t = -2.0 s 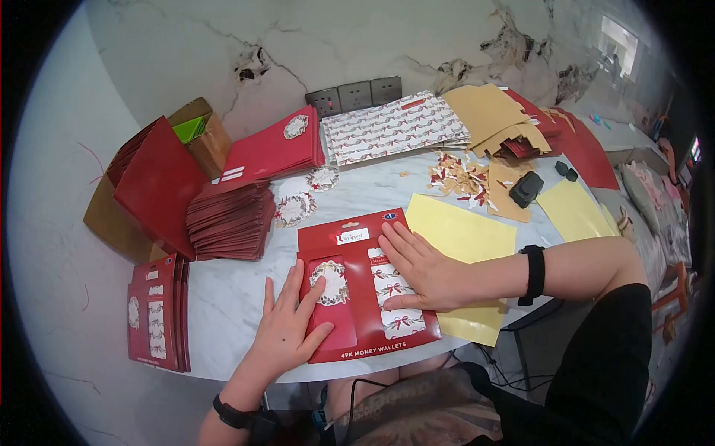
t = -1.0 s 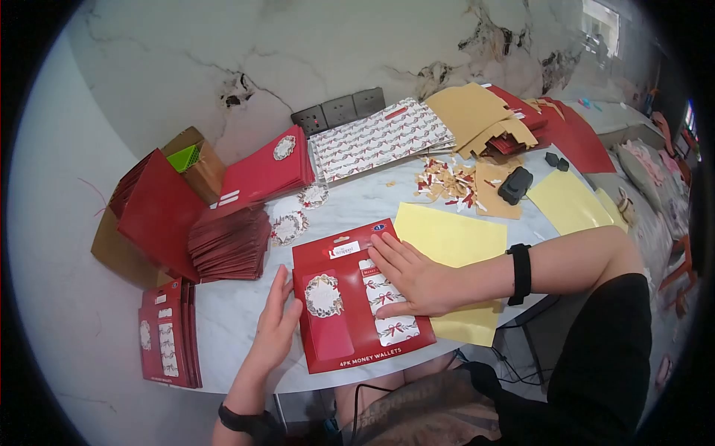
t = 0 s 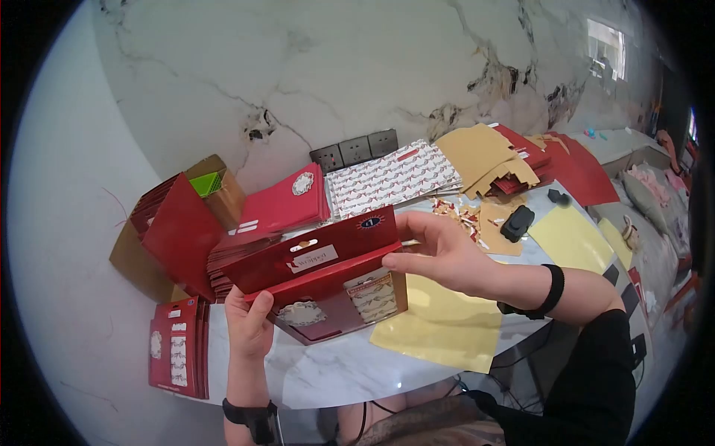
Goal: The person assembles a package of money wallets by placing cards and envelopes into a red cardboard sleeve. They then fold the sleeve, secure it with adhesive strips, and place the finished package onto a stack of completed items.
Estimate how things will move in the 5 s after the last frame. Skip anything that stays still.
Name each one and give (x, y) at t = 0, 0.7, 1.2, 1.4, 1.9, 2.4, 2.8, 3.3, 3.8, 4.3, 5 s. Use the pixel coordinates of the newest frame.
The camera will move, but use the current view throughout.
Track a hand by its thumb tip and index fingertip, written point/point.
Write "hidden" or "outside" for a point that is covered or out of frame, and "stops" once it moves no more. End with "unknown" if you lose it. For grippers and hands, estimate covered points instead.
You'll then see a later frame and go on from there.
filled red money wallet package: (326, 281) (327, 311) (339, 294) (338, 293) (340, 290) (334, 291) (291, 272) (351, 357) (341, 378) (334, 386) (317, 401)
left hand: (265, 295)/(260, 263) (277, 306)/(271, 277) (279, 304)/(274, 277) (279, 302)/(275, 276) (266, 292)/(269, 270) (269, 292)/(267, 270) (214, 287)/(216, 264) (262, 319)/(268, 291) (252, 342)/(269, 319) (244, 348)/(263, 327) (263, 392)/(240, 354)
right hand: (386, 258)/(373, 237) (326, 266)/(320, 252) (330, 259)/(336, 247) (386, 189)/(393, 184) (413, 297)/(405, 247) (429, 271)/(426, 260) (448, 272)/(453, 228) (423, 320)/(399, 289) (409, 319)/(389, 302) (392, 360)/(376, 327) (391, 373)/(369, 334)

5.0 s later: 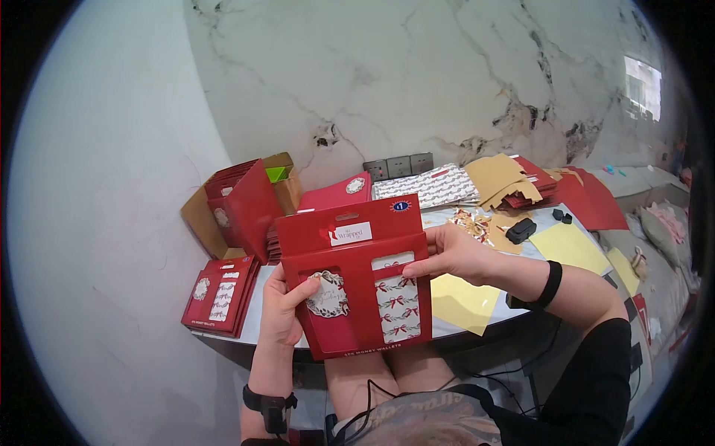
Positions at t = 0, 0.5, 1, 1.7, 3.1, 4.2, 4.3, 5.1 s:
filled red money wallet package: (357, 279) (292, 307) (219, 295) (212, 287) stops
left hand: (318, 281)/(309, 255) (237, 284)/(248, 274) (204, 315)/(197, 299) (235, 321)/(221, 296) (260, 229)/(268, 227) (243, 171)/(246, 165) (264, 180)/(264, 175) (302, 229)/(305, 217)
right hand: (406, 275)/(395, 255) (329, 283)/(323, 273) (233, 279)/(233, 280) (308, 260)/(325, 250) (513, 118)/(497, 120) (534, 179)/(538, 177) (531, 179)/(539, 179) (449, 159)/(460, 156)

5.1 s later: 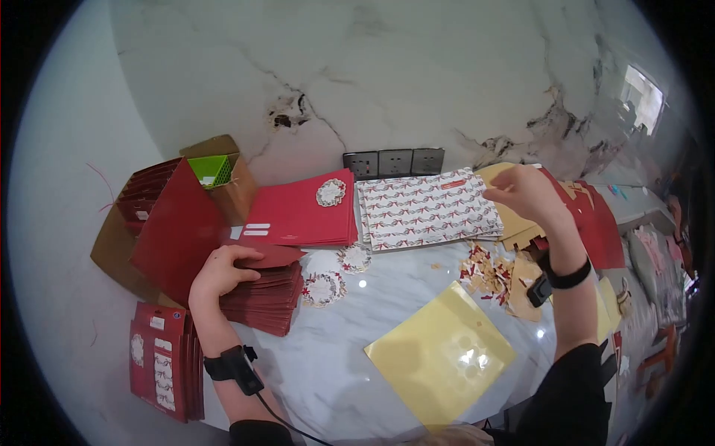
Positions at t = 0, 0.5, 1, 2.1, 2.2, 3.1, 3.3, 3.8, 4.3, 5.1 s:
empty red cardboard sleeve: (561, 195) (561, 195) (571, 183) (383, 237) (378, 213) (386, 254) (373, 266) (388, 287) (379, 284) (397, 299)
left hand: (254, 279)/(256, 255) (255, 274)/(255, 252) (257, 269)/(249, 245) (295, 219)/(294, 196) (287, 211)/(284, 190) (262, 203)/(292, 199) (300, 223)/(280, 173) (379, 281)/(377, 227) (374, 288)/(380, 245) (366, 290)/(364, 233)
right hand: (494, 194)/(506, 188) (577, 201)/(586, 201) (588, 192)/(597, 191) (470, 190)/(473, 173) (471, 200)/(473, 179) (466, 266)/(435, 237) (433, 249)/(407, 242) (421, 283)/(396, 260) (426, 286)/(419, 258) (455, 253)/(451, 240)

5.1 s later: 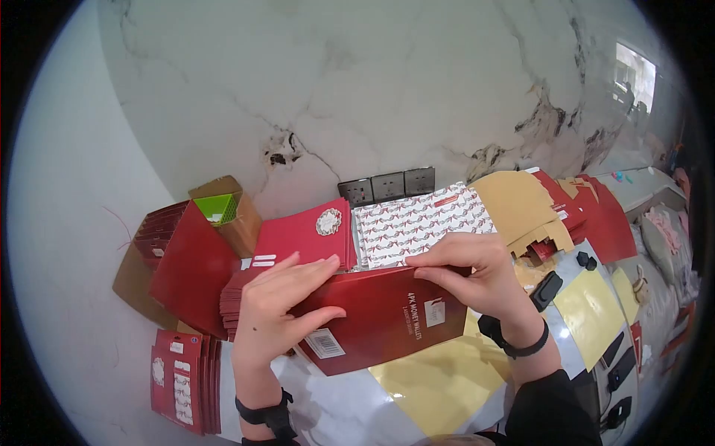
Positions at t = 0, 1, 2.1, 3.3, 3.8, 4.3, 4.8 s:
empty red cardboard sleeve: (378, 317) (395, 306) (383, 268) (379, 294) (384, 306) (377, 304) (372, 325)
left hand: (344, 310)/(336, 261) (328, 307)/(331, 282) (319, 260)/(328, 259) (359, 298)/(354, 263) (369, 316)/(368, 280) (358, 311)/(355, 279) (336, 320)/(330, 286)
right hand: (422, 273)/(416, 261) (447, 273)/(440, 261) (439, 273)/(447, 247) (394, 293)/(383, 288) (394, 312)/(374, 299) (405, 280)/(425, 259) (415, 291)/(417, 274)

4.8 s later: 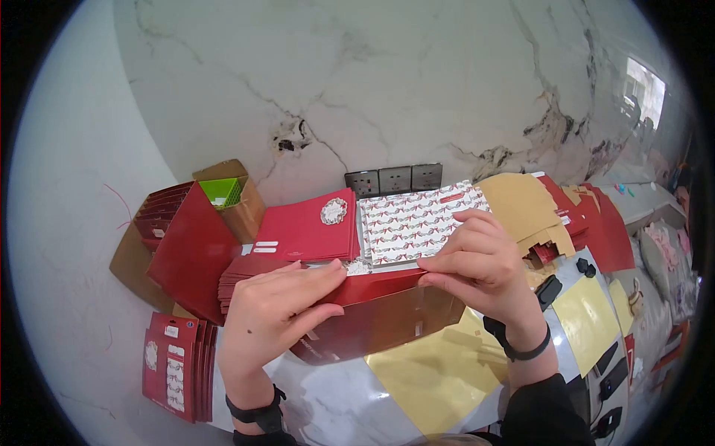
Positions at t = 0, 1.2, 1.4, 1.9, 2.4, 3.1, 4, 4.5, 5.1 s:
empty red cardboard sleeve: (380, 314) (381, 311) (389, 317) (400, 324) (408, 320) (448, 297) (433, 301) (429, 304) (419, 313)
left hand: (343, 308)/(340, 272) (334, 286)/(341, 271) (358, 302)/(369, 281) (380, 305)/(387, 285) (380, 301)/(376, 262) (309, 287)/(328, 263) (386, 292)/(394, 269) (386, 291)/(391, 265) (351, 302)/(360, 274)
right hand: (425, 282)/(429, 264) (449, 264)/(453, 255) (438, 286)/(439, 269) (427, 309)/(424, 282) (431, 305)/(422, 279) (449, 284)/(446, 268) (435, 282)/(435, 270) (420, 288)/(412, 271) (428, 287)/(419, 271)

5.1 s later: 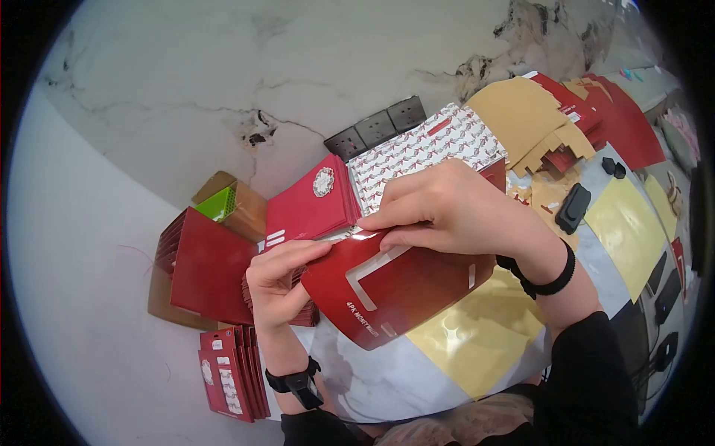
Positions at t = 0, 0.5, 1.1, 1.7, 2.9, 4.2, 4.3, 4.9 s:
empty red cardboard sleeve: (397, 273) (394, 270) (393, 268) (395, 273) (312, 206) (345, 276) (350, 290) (434, 335)
left hand: (326, 276)/(322, 247) (346, 265)/(329, 248) (306, 270)/(307, 233) (310, 258)/(312, 243) (226, 228)/(239, 220) (256, 229)/(256, 223) (269, 231)/(270, 226) (363, 308)/(364, 296)
right hand: (393, 244)/(380, 227) (391, 248)/(375, 229) (381, 253)/(371, 237) (387, 232)/(390, 218) (345, 316)/(316, 316) (402, 184)/(399, 175) (402, 202)/(402, 194) (457, 257)/(455, 250)

